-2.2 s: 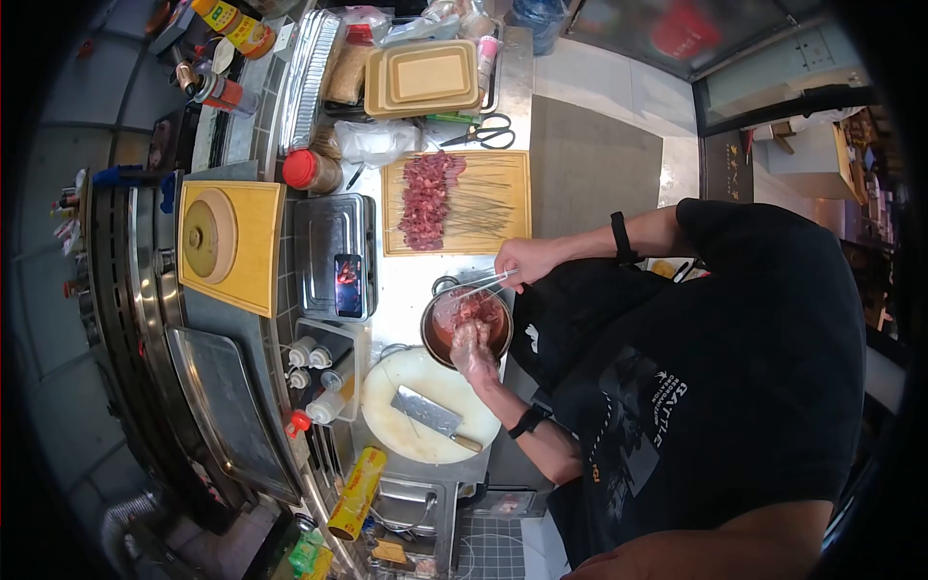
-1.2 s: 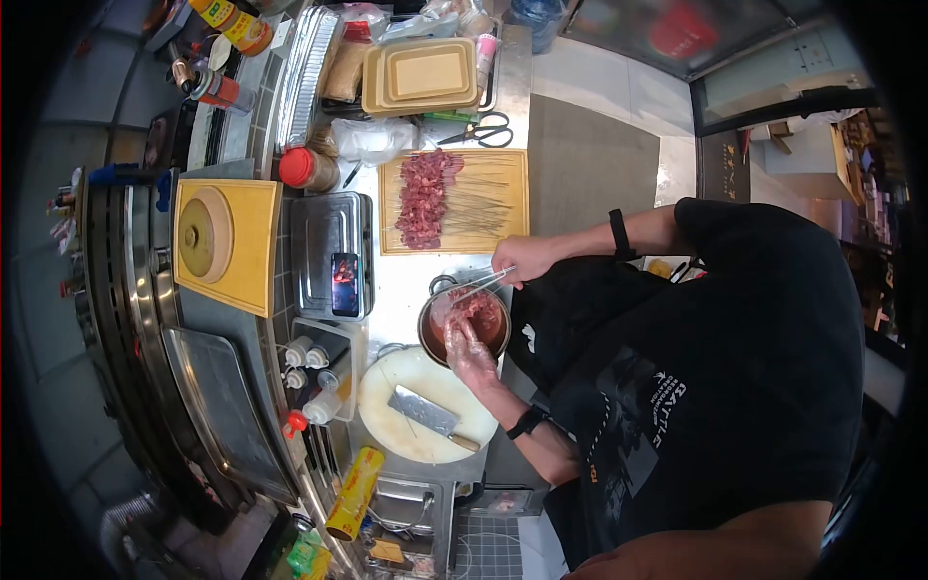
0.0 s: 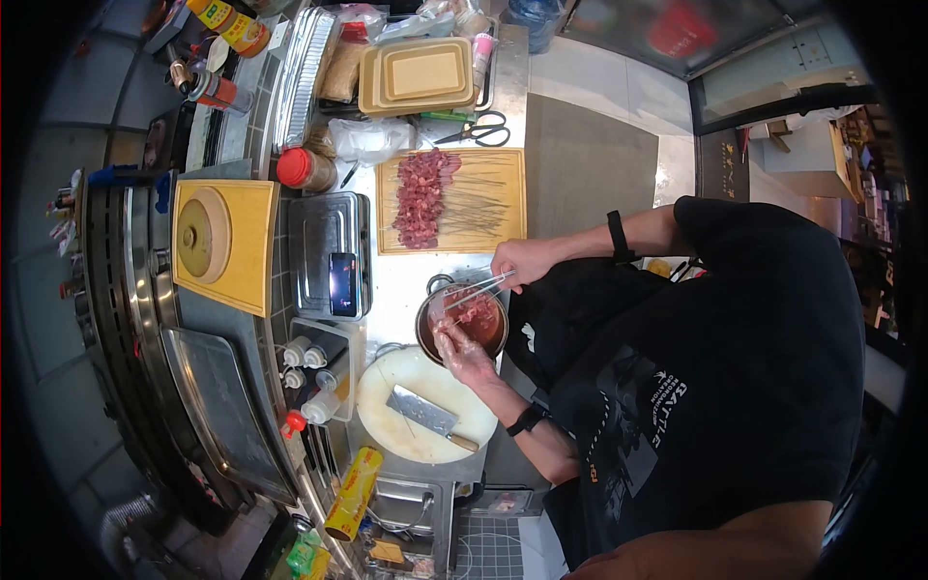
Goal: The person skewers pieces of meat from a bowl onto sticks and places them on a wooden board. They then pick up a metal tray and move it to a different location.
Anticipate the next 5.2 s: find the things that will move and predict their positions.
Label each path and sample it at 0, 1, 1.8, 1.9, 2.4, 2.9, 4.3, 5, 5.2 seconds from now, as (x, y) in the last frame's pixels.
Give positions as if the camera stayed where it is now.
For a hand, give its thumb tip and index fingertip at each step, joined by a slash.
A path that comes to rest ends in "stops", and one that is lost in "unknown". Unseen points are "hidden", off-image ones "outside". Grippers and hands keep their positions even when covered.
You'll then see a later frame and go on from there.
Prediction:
bunch of metal skewers: (480, 284) (479, 285) (476, 286) (475, 286) (474, 283) (473, 282) (434, 181) (438, 194) (456, 225)
meat skewer: (463, 302) (460, 303) (457, 302) (457, 303) (457, 299) (456, 298) (424, 177) hidden hidden
left hand: (441, 337)/(439, 326) (439, 335)/(440, 326) (442, 334)/(436, 326) (444, 334)/(433, 323) (435, 332)/(427, 324) (432, 335)/(434, 323) (461, 326)/(450, 315) (453, 320)/(447, 310) (452, 318)/(450, 307)
right hand: (506, 287)/(509, 286) (504, 289)/(509, 288) (500, 291)/(504, 291) (501, 290)/(505, 289) (501, 286)/(505, 287) (500, 286)/(504, 286) (465, 194)/(464, 193) (476, 201)/(478, 202) (486, 255)/(487, 253)

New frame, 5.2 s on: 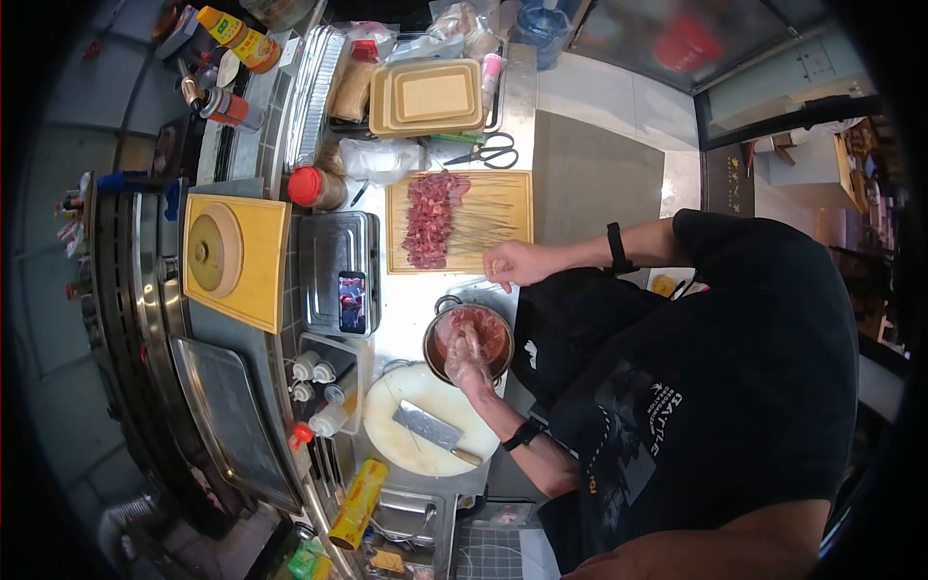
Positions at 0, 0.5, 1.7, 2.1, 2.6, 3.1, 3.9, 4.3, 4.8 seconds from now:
bunch of metal skewers: (464, 249) (473, 296) (476, 294) (473, 301) (468, 308) (471, 306) (471, 309) (472, 317) (474, 320)
meat skewer: hidden (464, 310) (472, 314) (470, 320) (470, 330) (470, 327) (477, 327) (483, 330) (486, 331)
left hand: (459, 339)/(457, 327) (451, 346)/(446, 337) (451, 351)/(447, 342) (452, 351)/(448, 341) (449, 351)/(444, 339) (444, 352)/(441, 340) (458, 346)/(453, 336) (472, 344)/(464, 334) (482, 340)/(473, 331)
right hand: (494, 279)/(494, 277) (502, 303)/(503, 299) (506, 302)/(506, 297) (504, 302)/(505, 298) (501, 308)/(498, 306) (500, 309)/(495, 306) (505, 305)/(499, 303) stops

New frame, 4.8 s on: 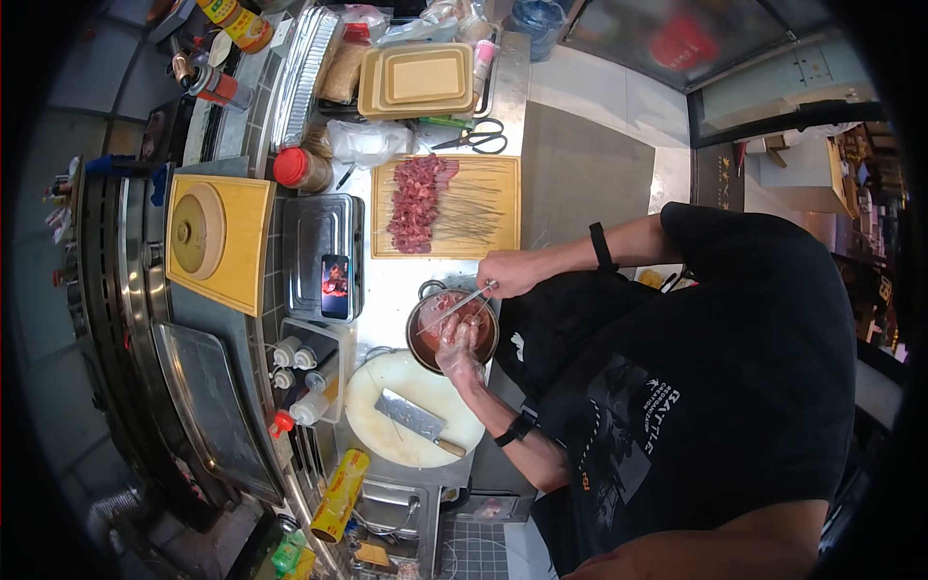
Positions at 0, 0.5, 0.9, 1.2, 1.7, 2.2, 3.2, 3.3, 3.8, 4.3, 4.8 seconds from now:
bunch of metal skewers: (458, 304) (452, 308) (449, 303) (447, 301) (452, 309) (457, 309) (452, 304) (451, 304) (457, 298) (463, 280) (446, 272)
meat skewer: (471, 316) (469, 316) (460, 320) (456, 320) (459, 324) (469, 325) (461, 317) (460, 318) (464, 314) (454, 303) (442, 292)
left hand: (466, 326)/(458, 317) (462, 322)/(453, 314) (427, 341)/(428, 320) (432, 341)/(432, 328) (452, 342)/(446, 333) (464, 340)/(456, 327) (453, 329)/(444, 320) (454, 327)/(445, 318) (460, 324)/(447, 313) (483, 309)/(472, 307) (471, 315)/(471, 308)
right hand: (495, 294)/(490, 292) (486, 302)/(482, 300) (482, 301)/(477, 299) (481, 303)/(475, 302) (488, 300)/(484, 298) (492, 300)/(487, 300) (484, 300)/(480, 298) (484, 303)/(480, 300) (486, 299)/(484, 294) (489, 281)/(489, 274) (474, 277)/(475, 270)

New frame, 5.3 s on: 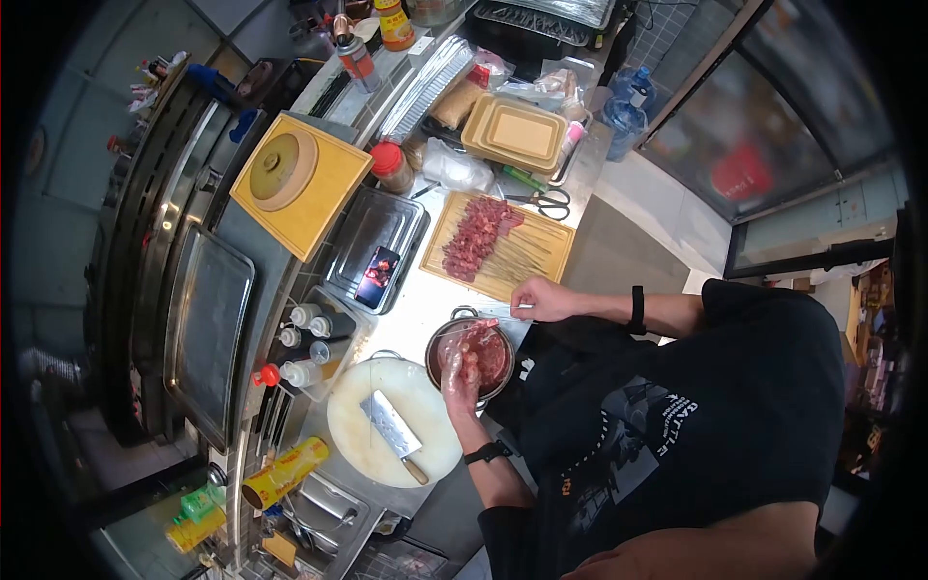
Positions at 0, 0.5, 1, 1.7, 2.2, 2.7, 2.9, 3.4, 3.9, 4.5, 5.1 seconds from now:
left hand: (457, 354)/(462, 346) (453, 351)/(458, 346) (453, 355)/(458, 348) (476, 342)/(481, 336) (451, 347)/(454, 334) (448, 348)/(449, 339) (451, 348)/(453, 341) (460, 346)/(462, 338) (457, 347)/(456, 337) (449, 345)/(453, 337) (458, 348)/(455, 334)

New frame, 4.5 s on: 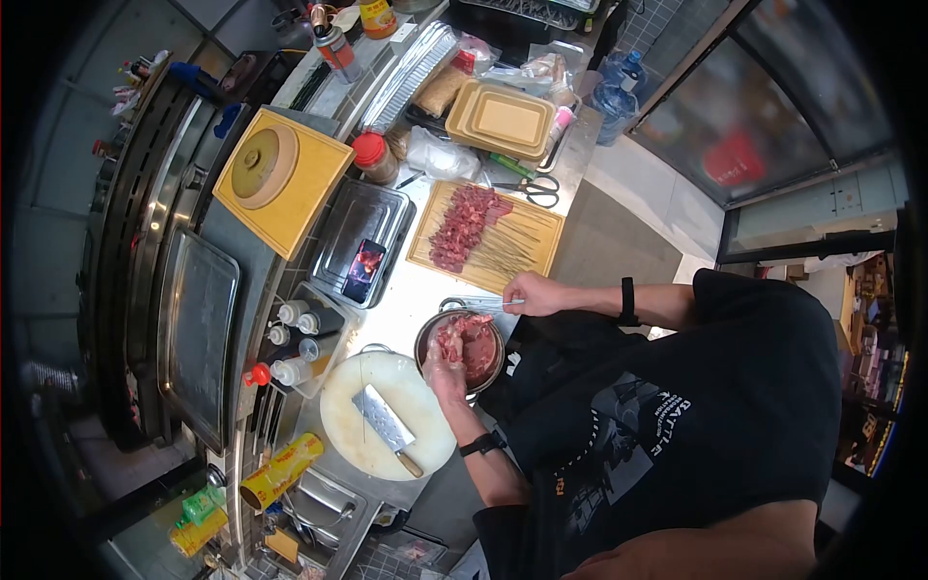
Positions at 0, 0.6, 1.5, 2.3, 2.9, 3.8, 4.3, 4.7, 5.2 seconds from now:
bunch of metal skewers: (483, 303) (487, 302) (487, 301) (487, 306) (478, 315) (484, 227) (501, 228) (515, 229) (496, 245)
meat skewer: (471, 323) (477, 324) (478, 322) (479, 326) (473, 328) (467, 233) hidden hidden hidden
left hand: (438, 339)/(441, 330) (446, 342)/(443, 327) (439, 339)/(439, 329) (451, 340)/(449, 330) (464, 326)/(463, 318) (458, 343)/(452, 337) (494, 341)/(463, 314) (475, 336)/(478, 333) (473, 348)/(466, 346)
right hand: (508, 311)/(510, 305) (513, 309)/(512, 303) (513, 308)/(513, 301) (514, 309)/(513, 304) (503, 319)/(502, 314) (506, 255)/(505, 252) (517, 257)/(511, 248) (535, 247)/(526, 238) (516, 266)/(511, 261)

